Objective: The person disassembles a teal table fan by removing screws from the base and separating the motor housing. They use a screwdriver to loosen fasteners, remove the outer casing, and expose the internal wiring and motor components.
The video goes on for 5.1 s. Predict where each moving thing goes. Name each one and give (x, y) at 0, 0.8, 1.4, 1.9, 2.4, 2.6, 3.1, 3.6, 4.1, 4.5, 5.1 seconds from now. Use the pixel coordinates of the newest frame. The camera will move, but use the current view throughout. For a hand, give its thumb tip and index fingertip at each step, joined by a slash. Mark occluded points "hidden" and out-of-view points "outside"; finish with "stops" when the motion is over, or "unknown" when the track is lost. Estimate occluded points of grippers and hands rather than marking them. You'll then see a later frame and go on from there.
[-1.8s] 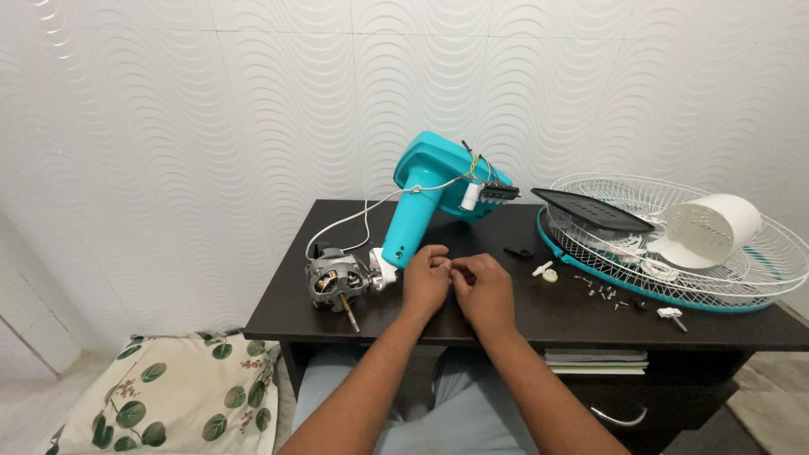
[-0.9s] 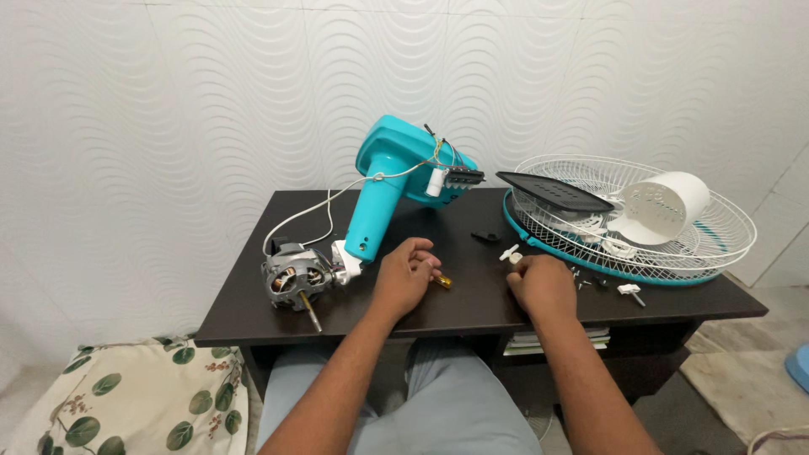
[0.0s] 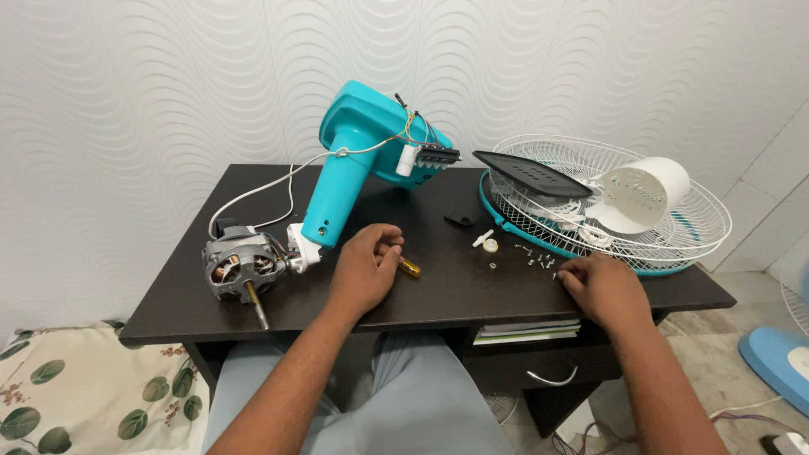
right hand: (562, 276)/(565, 269) (565, 280)/(565, 272) (587, 261)/(591, 255) (567, 262)/(563, 252) (562, 266)/(560, 256) (565, 267)/(560, 256) (560, 283)/(548, 272) (566, 283)/(563, 271) (563, 274)/(567, 271) (559, 274)/(564, 267) (548, 274)/(546, 260)

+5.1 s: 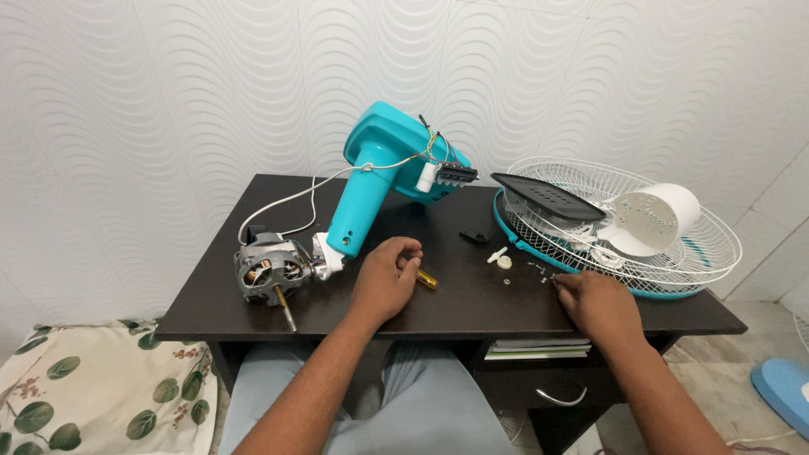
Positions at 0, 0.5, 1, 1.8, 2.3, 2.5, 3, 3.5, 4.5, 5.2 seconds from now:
right hand: (560, 292)/(559, 279) (565, 289)/(564, 278) (558, 290)/(563, 289) (559, 289)/(567, 288) (586, 276)/(587, 271) (570, 286)/(570, 278) (563, 290)/(559, 278) (555, 286)/(550, 276) stops

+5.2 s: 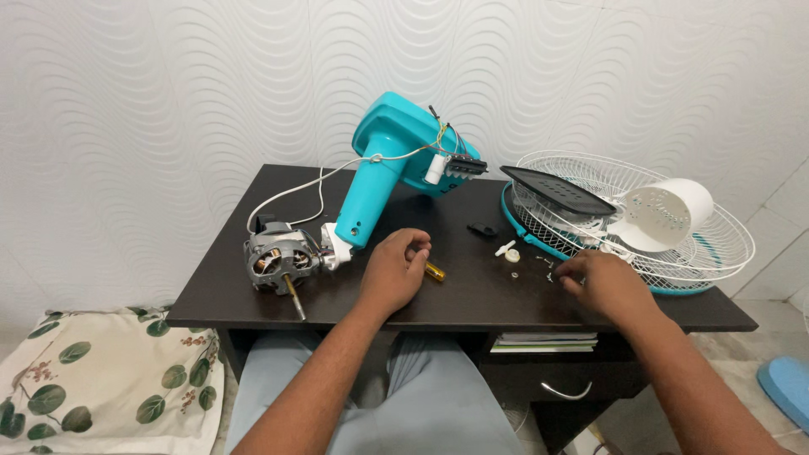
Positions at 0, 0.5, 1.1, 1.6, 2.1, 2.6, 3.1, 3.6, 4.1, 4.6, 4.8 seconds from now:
right hand: (564, 284)/(560, 275) (551, 280)/(558, 277) (552, 281)/(557, 275) (582, 261)/(585, 256) (566, 286)/(558, 276) (566, 280)/(556, 270) (546, 249)/(547, 249) (542, 252)/(539, 250) (532, 261)/(525, 254) (556, 245)/(552, 238) (580, 267)/(573, 258)

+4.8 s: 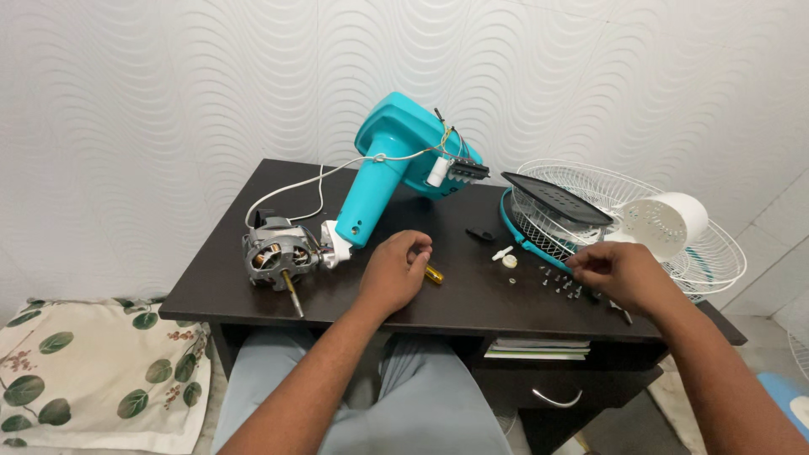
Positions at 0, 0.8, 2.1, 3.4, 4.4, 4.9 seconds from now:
right hand: (578, 275)/(571, 266) (567, 298)/(555, 284) (580, 306)/(577, 298) (568, 296)/(563, 282) (544, 262)/(542, 259) (543, 266)/(536, 259)

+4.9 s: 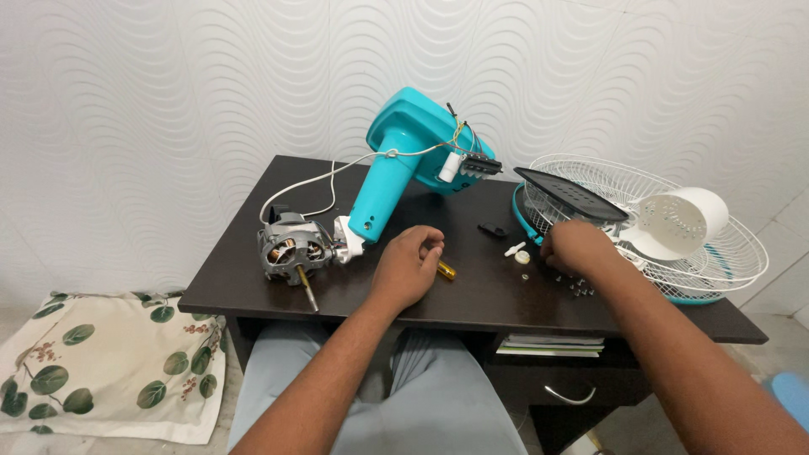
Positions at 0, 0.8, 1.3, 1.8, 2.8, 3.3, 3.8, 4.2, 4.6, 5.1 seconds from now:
right hand: (557, 264)/(549, 256) (549, 253)/(546, 252) (548, 252)/(542, 245) (537, 259)/(533, 253) (603, 301)/(597, 294) (609, 283)/(604, 272) (653, 282)/(669, 247) (666, 307)/(674, 264) (653, 296)/(654, 261) (657, 266)/(659, 247)

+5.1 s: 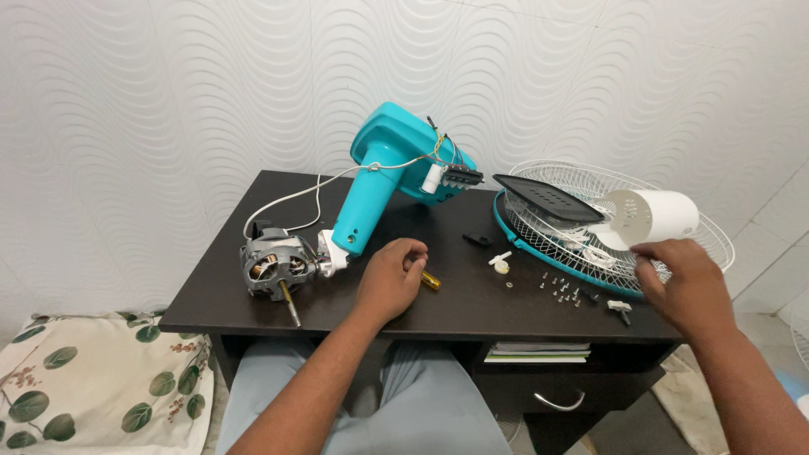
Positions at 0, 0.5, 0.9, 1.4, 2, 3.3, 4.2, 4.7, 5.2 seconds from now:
right hand: (635, 269)/(637, 250) (573, 279)/(558, 273) (577, 287)/(557, 278) (577, 288)/(559, 278) (563, 277)/(557, 269) (577, 277)/(556, 261) (545, 269)/(537, 263) (554, 258)/(550, 253) (550, 273)/(548, 269)

